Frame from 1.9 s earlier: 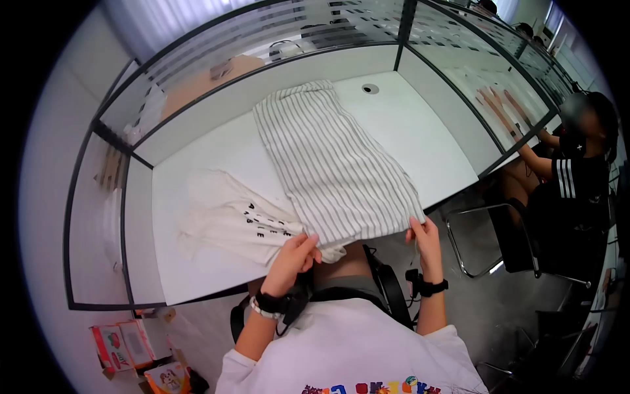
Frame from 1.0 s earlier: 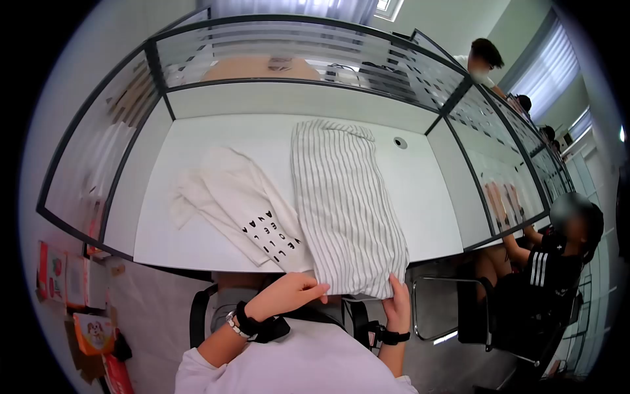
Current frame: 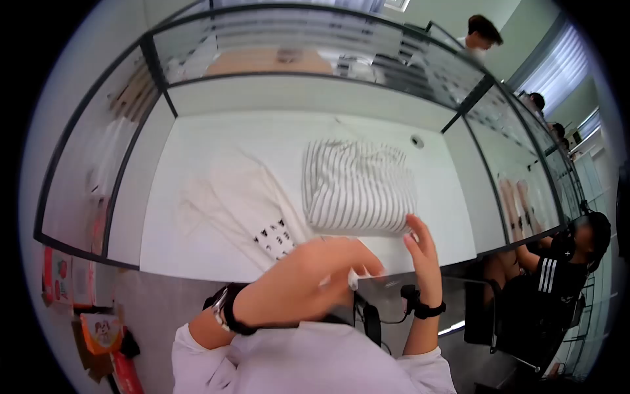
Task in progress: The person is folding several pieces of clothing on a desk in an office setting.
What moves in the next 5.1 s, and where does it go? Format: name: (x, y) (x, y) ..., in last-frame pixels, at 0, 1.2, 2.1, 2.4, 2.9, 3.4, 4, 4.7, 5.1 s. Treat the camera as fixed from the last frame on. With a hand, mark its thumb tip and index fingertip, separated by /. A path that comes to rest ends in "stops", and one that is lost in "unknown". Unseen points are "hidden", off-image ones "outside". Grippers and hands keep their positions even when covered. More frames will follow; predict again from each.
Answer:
striped drawstring pants: (358, 189) (366, 191) (355, 165) (364, 165) (365, 157) (448, 134) hidden hidden hidden
white tank top with black lettering: (246, 215) (246, 215) (246, 215) (246, 215) (246, 215) (246, 215) (246, 215) (295, 216) (304, 202)
left hand: (358, 274)/(373, 271) (334, 162)/(332, 146) (303, 139)/(285, 148) (333, 146)/(316, 155) (355, 155)/(345, 158) (315, 103)/(322, 113) (301, 208)/(308, 191) (322, 230)/(310, 202) (299, 243)/(303, 218)
right hand: (411, 232)/(413, 213) (407, 181)/(409, 169) (407, 168)/(411, 155) (335, 180)/(346, 163) (328, 165)/(356, 157) (480, 116)/(483, 123) (407, 235)/(422, 223) (408, 235)/(421, 223) (373, 265)/(381, 248)

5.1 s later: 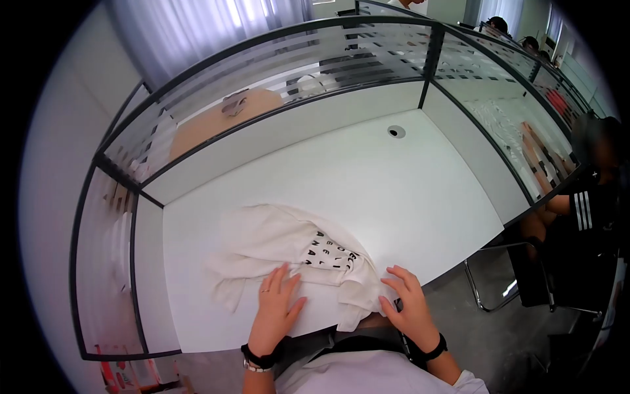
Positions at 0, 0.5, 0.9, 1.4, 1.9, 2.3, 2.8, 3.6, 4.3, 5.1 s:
white tank top with black lettering: (295, 254) (294, 252) (323, 263) (324, 267) (331, 276) (323, 303) (317, 359) (276, 203) (298, 233) (303, 233)
left hand: (303, 297)/(297, 273) (269, 312)/(266, 292) (308, 297)/(311, 289) (314, 322)/(324, 310) (319, 326)/(323, 313) (234, 341)/(231, 333) (181, 349)/(184, 347) (192, 273)/(193, 267) (228, 320)/(227, 313) (249, 330)/(242, 326)
right hand: (384, 295)/(387, 276) (404, 275)/(405, 269) (436, 254)/(437, 243) (350, 322)/(347, 309) (364, 329)/(364, 324) (428, 357)/(416, 344) (476, 296)/(457, 285) (385, 228)/(369, 214) (386, 286)/(379, 276) (416, 248)/(415, 237)

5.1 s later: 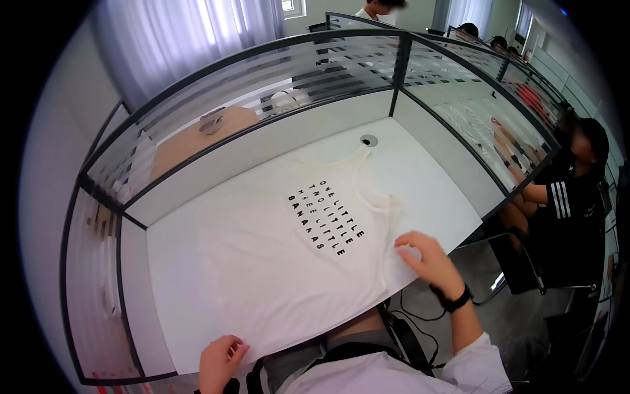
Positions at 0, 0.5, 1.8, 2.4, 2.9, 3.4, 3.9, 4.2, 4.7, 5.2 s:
left hand: (248, 348)/(240, 345) (251, 308)/(247, 299) (296, 276)/(299, 247) (248, 287)/(240, 251) (252, 265)/(237, 225) (252, 268)/(232, 222) (254, 267)/(232, 222) unknown
right hand: (401, 252)/(399, 242) (416, 196)/(417, 193) (422, 237)/(429, 221) (388, 230)/(387, 203) (322, 210)/(327, 179) unknown

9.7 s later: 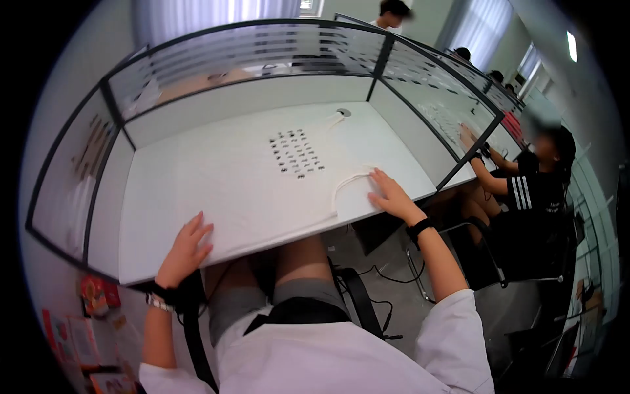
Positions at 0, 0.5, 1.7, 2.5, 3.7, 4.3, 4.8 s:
left hand: (208, 244)/(209, 223) (188, 250)/(185, 230) (194, 250)/(184, 227) stops
right hand: (370, 194)/(370, 172) (371, 179)/(371, 166) (376, 176)/(383, 160) (372, 177)/(384, 160) (368, 177)/(385, 162) (368, 177)/(380, 161) (369, 176)/(387, 159)

